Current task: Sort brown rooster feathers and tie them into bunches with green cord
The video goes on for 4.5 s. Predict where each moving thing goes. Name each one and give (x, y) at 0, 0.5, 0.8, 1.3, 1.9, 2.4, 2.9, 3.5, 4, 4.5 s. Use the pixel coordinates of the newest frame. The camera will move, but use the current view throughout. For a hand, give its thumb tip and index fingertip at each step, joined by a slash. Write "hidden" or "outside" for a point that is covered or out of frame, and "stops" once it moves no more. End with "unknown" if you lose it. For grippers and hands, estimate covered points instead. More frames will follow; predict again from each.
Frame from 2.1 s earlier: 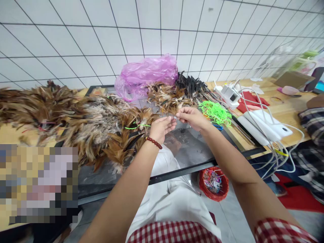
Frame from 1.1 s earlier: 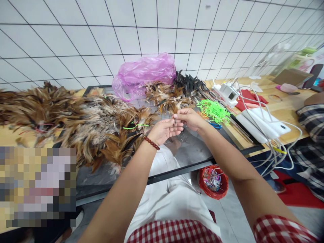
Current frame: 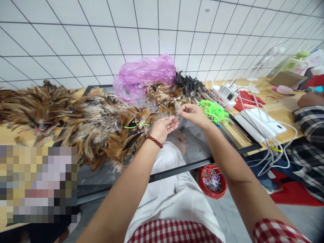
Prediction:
small bunch of brown feathers: (173, 111) (167, 110) (169, 110) (170, 111) (169, 109) (162, 109) (161, 108) (159, 108) (160, 107) (162, 107)
left hand: (173, 117)/(174, 118) (171, 115)/(171, 116) (173, 115)/(173, 117) (174, 116)/(174, 118) (171, 115)/(171, 116) (164, 115)/(166, 115) (163, 112)/(163, 114) (163, 112)/(164, 114) (164, 112)/(165, 114) (167, 111)/(167, 114)
right hand: (178, 114)/(180, 115) (172, 118)/(169, 117) (173, 121)/(174, 115) (171, 115)/(173, 114) (193, 109)/(191, 107) (197, 103)/(195, 101) (170, 108)/(168, 96) (187, 115)/(181, 108) (185, 112)/(180, 112) (182, 119)/(178, 119)

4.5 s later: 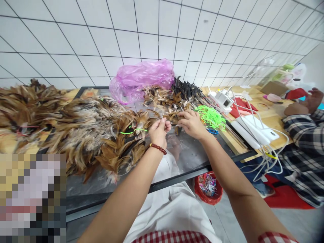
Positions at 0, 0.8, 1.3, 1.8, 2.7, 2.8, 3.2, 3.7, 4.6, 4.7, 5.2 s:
small bunch of brown feathers: (161, 113) (173, 119) (166, 114) (170, 116) (165, 115) (166, 115) (169, 115) (174, 116) (176, 119) (172, 116) (164, 113)
left hand: (166, 117)/(166, 120) (181, 127)/(179, 130) (171, 119)/(170, 121) (173, 123)/(174, 123) (170, 120)/(169, 122) (171, 120)/(170, 123) (174, 121)/(174, 123) (176, 125)/(177, 126) (181, 128)/(180, 130) (177, 123)/(177, 125) (167, 119)/(167, 119)
right hand: (181, 125)/(177, 125) (179, 124)/(174, 126) (177, 139)/(179, 137) (180, 118)/(180, 121) (178, 117)/(177, 121) (175, 122)/(175, 123) (180, 120)/(180, 121) (176, 122)/(176, 122) (177, 124)/(180, 126) (180, 118)/(180, 120) (179, 126)/(177, 127)

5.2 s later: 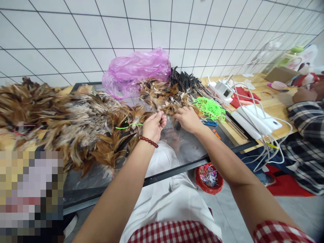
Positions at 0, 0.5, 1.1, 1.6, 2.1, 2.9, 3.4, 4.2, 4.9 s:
small bunch of brown feathers: (159, 106) (165, 108) (168, 111) (168, 108) (169, 108) (170, 108) (169, 109) stops
left hand: (163, 112)/(163, 112) (167, 116)/(168, 116) (173, 118)/(173, 120) (172, 113)/(172, 115) (174, 113)/(175, 116) (171, 114)/(170, 115) (171, 114)/(170, 115) (168, 114)/(168, 115) (169, 116)/(170, 116)
right hand: (176, 119)/(174, 120) (172, 114)/(175, 116) (170, 117)/(174, 117) (173, 116)/(170, 120) (171, 118)/(172, 122) (171, 119)/(174, 119) (172, 117)/(174, 120) (179, 113)/(180, 114) (172, 121)/(167, 120)

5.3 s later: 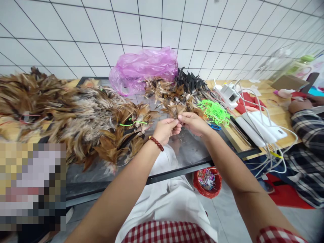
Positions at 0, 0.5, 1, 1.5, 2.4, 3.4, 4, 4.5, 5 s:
small bunch of brown feathers: (175, 111) (172, 108) (169, 107) (173, 109) (175, 112) (157, 106) (156, 104) (168, 107) (176, 115)
single dark-tipped feather: hidden (195, 100) (193, 100) (185, 104) hidden hidden hidden hidden hidden
single dark-tipped feather: hidden hidden hidden hidden hidden (181, 119) (181, 108) (181, 109) hidden
left hand: (179, 121)/(180, 124) (177, 116)/(177, 118) (174, 115)/(174, 116) (178, 116)/(176, 119) (180, 122)/(180, 125) (162, 111)/(163, 113) (162, 108)/(161, 111) (173, 116)/(172, 120) (180, 125)/(178, 129)
right hand: (178, 117)/(179, 122) (195, 102)/(195, 106) (194, 102)/(195, 107) (185, 108)/(186, 111) (177, 117)/(179, 116) (186, 122)/(184, 120) (176, 119)/(178, 122) (178, 117)/(181, 120) (184, 119)/(184, 120)

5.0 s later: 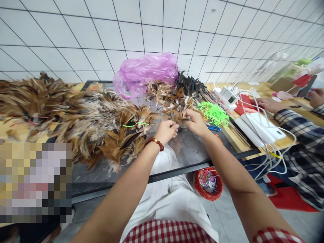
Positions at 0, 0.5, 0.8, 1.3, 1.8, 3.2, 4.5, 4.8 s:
small bunch of brown feathers: (176, 116) (171, 111) (172, 108) (164, 107) (172, 111) (178, 113) (167, 106) (165, 106)
left hand: (180, 126)/(179, 129) (174, 117)/(174, 118) (173, 115)/(172, 116) (168, 114)/(168, 116) (174, 116)/(172, 119) (181, 125)/(182, 126) (170, 113)/(170, 115) (169, 114)/(170, 116)
right hand: (184, 120)/(184, 121) (175, 124)/(177, 107) (174, 121)/(174, 122) (189, 106)/(188, 110) (174, 119)/(173, 121) (180, 121)/(182, 126) (182, 119)/(185, 120) (183, 123)/(183, 125)

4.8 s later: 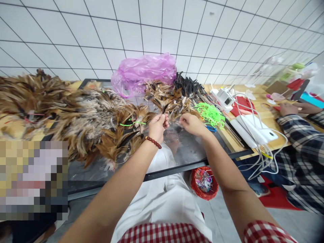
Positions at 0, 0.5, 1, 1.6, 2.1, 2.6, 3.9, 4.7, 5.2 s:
small bunch of brown feathers: (163, 106) (163, 105) (167, 108) (174, 112) (166, 108) (174, 115) (168, 106) (171, 109) (170, 109)
single golden brown feather: (178, 119) (180, 112) (184, 108) (182, 111) hidden hidden hidden hidden hidden
left hand: (166, 114)/(167, 116) (166, 113)/(166, 116) (169, 115)/(170, 117) (177, 121)/(177, 124) (167, 116)/(169, 117) (172, 124)/(175, 128) (170, 115)/(171, 117) (173, 118)/(174, 120) (173, 118)/(173, 120)
right hand: (180, 123)/(180, 125) (180, 119)/(181, 119) (177, 116)/(179, 116) (177, 115)/(180, 115) (179, 126)/(177, 126) (178, 123)/(175, 123) (176, 116)/(178, 117) stops

